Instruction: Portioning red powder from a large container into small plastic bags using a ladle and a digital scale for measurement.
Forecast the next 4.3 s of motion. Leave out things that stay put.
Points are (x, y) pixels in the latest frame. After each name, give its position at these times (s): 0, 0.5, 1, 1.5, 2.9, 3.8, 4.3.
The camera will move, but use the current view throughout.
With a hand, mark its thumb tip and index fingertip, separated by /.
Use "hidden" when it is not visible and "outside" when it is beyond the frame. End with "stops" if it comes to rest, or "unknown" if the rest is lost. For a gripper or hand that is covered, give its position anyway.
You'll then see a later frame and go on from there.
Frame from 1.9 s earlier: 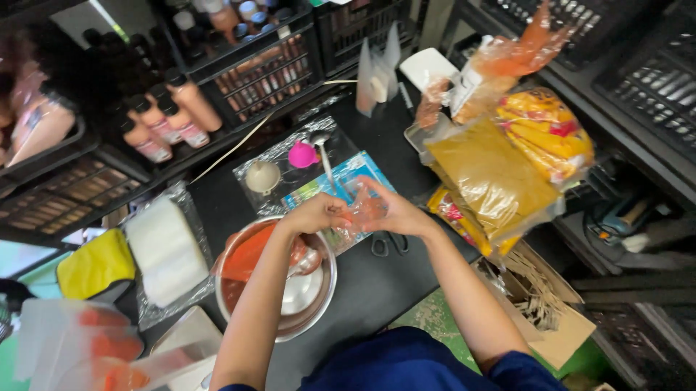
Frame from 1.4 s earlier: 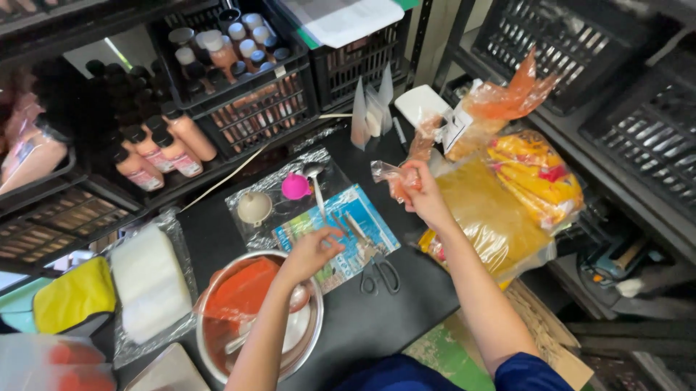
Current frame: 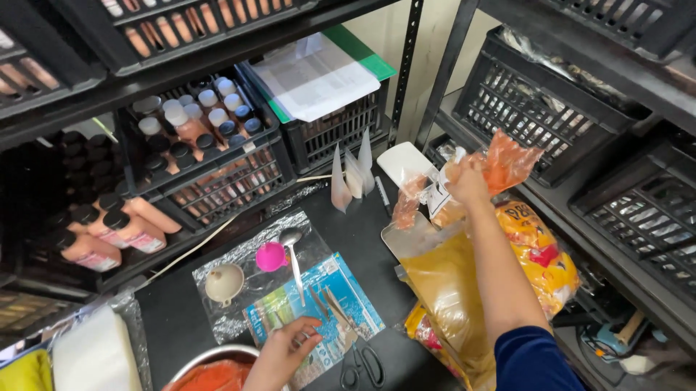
powder-stained clear plastic scrap: (459, 165) (416, 197) stops
large plastic bag of red powder: (212, 378) outside outside outside stops
left hand: (319, 339)/(321, 328) (251, 390)/(257, 387) outside outside outside outside outside
right hand: (445, 185)/(466, 156) (359, 255)/(356, 234) outside outside outside (228, 370)/(228, 366) (219, 374)/(220, 370)

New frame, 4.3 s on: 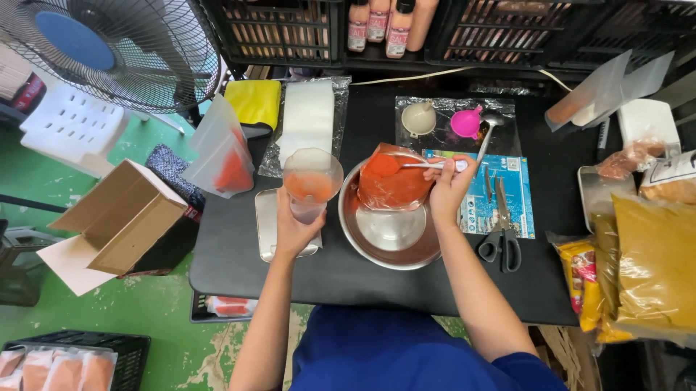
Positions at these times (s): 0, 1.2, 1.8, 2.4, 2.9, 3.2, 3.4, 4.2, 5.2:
long metal spoon: (419, 165) (415, 149) (344, 169) (420, 169) (426, 165) (427, 165) (426, 166) (428, 171) (324, 204)
clear powder-stained funnel: (312, 177) (350, 167) (276, 176) (262, 187) (262, 187) (252, 179) (247, 175) (373, 210) (385, 223)
frosted zip pouch with red powder: (306, 210) (333, 196) (278, 210) (274, 216) (274, 216) (274, 216) (274, 216) (274, 216) (304, 214)
left hand: (325, 212)/(295, 177) (343, 213)/(323, 166) (300, 199)/(249, 181) (266, 219)/(186, 200) (275, 215)/(216, 191) (270, 204)/(251, 210) (265, 200)/(244, 207) (375, 228)/(364, 209) (297, 201)/(299, 197)
right hand: (454, 159)/(456, 157) (470, 131)/(476, 127) (405, 190)/(413, 186) (441, 172)/(440, 171) (470, 161)/(471, 162) (462, 163)/(462, 164) (453, 169)/(454, 169) (464, 177)/(466, 176) (336, 191)/(342, 176)

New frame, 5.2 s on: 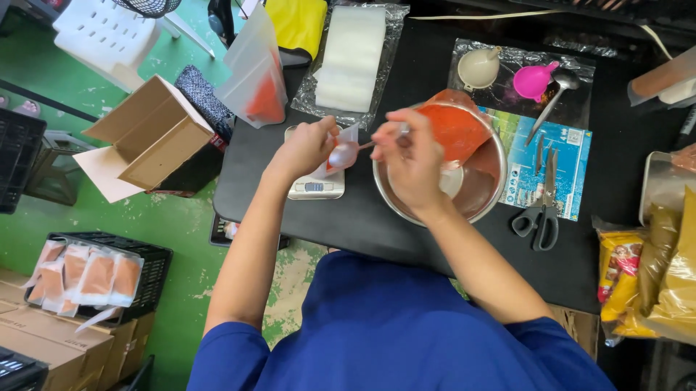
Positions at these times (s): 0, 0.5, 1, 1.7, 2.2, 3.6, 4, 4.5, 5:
long metal spoon: (368, 144) (350, 140) (369, 142) (498, 126) (487, 126) (338, 145) (337, 147) (369, 146) (484, 141)
frosted zip pouch with red powder: (338, 154) (335, 157) (341, 152) (308, 145) (306, 144) (325, 161) (323, 155) (321, 140) (300, 138)
left hand: (330, 141)/(333, 137) (330, 146)/(335, 143) (330, 143)/(335, 140) (287, 130)/(286, 122) (287, 127)/(279, 120) (319, 148)/(325, 146) (317, 144)/(320, 144) (311, 126)/(314, 126) (287, 120)/(289, 118)
right hand: (381, 133)/(391, 117) (338, 138)/(345, 130) (376, 137)/(381, 133) (552, 146)/(565, 138) (513, 144)/(506, 139) (328, 143)/(337, 139) (339, 139)/(346, 138) (432, 153)/(439, 145) (523, 173)/(527, 174)

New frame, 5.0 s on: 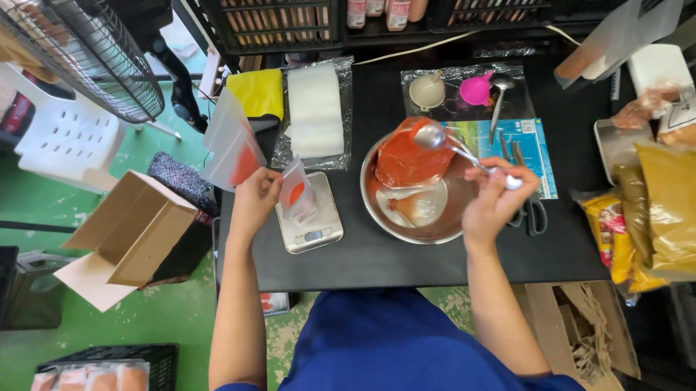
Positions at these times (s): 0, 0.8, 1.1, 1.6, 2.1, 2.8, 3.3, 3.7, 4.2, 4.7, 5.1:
long metal spoon: (465, 155) (437, 163) (416, 174) (416, 174) (416, 174) (416, 174) (415, 164) (424, 182) (315, 207) (298, 194) (303, 197)
frosted zip pouch with red powder: (296, 194) (295, 194) (295, 194) (293, 196) (295, 201) (289, 208) (297, 200) (299, 190) (314, 194) (299, 203) (301, 202)
left hand: (280, 181)/(281, 179) (256, 226)/(257, 226) (300, 229)/(275, 214) (292, 218)/(284, 223) (280, 222)/(264, 208) (287, 227)/(260, 206) (292, 186)/(285, 177) (290, 177)/(294, 174) (301, 187)/(307, 185) (294, 191)/(302, 188) (296, 191)/(303, 187)
right hand: (505, 172)/(509, 172) (460, 166)/(457, 162) (415, 170)/(423, 149) (287, 221)/(295, 210) (438, 162)/(461, 142) (284, 215)/(266, 187) (433, 160)/(428, 154) (448, 179)/(439, 177) (357, 188)/(360, 192) (314, 185)/(318, 188) (317, 188)/(319, 193)

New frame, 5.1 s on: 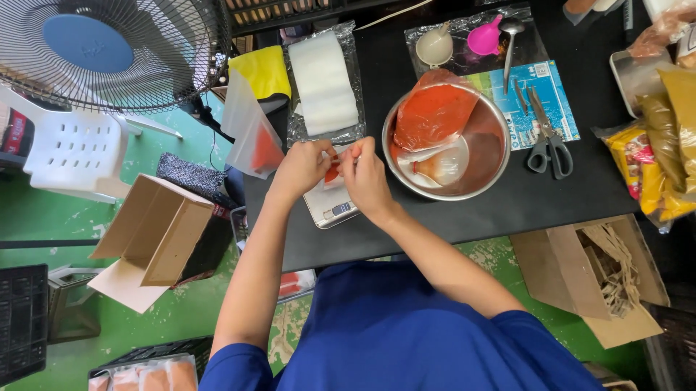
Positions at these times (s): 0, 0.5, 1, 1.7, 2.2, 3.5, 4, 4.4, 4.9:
long metal spoon: (344, 159) (384, 167) (463, 103) (442, 125) stops
frosted zip pouch with red powder: (333, 171) (334, 159) (312, 158) (307, 156) (304, 183) (283, 224) (261, 178) (266, 160) (257, 175)
left hand: (326, 160)/(332, 155) (325, 148)/(328, 149) (303, 142)/(298, 137) (299, 157)/(279, 141) (316, 180)/(316, 174) (264, 203)/(273, 211) (241, 194)/(246, 191) (269, 164)/(268, 151) (336, 99)/(338, 98)
right hand: (350, 151)/(354, 156) (432, 161)/(439, 168) (476, 112)/(468, 120) (446, 145)/(448, 134) (298, 180)/(306, 172) (318, 217)/(326, 220) (347, 199)/(344, 198) (431, 164)/(433, 170) (400, 185)/(399, 186)

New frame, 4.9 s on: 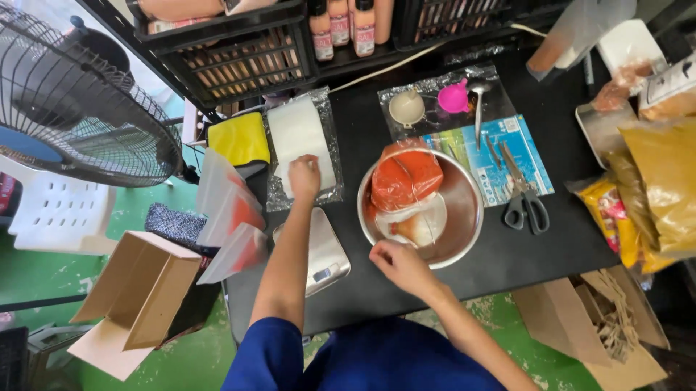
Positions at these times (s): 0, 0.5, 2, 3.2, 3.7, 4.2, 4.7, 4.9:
empty frosted zip pouch: hidden (300, 148) (326, 202) (370, 207) (372, 207) (358, 212) (317, 249) (301, 251)
left hand: (313, 161)/(315, 160) (303, 160)/(296, 153) (331, 223)/(334, 222) (307, 218)/(312, 213) (307, 213)/(308, 206) (300, 201)/(305, 206) (369, 301)/(382, 231) (353, 263)/(352, 224)
right hand: (372, 257)/(371, 257) (345, 232)/(346, 236) (347, 214)/(344, 218) (405, 219)/(408, 183) (411, 222)/(412, 188) (388, 238)/(393, 203) (358, 262)/(357, 236) (387, 234)/(393, 223)

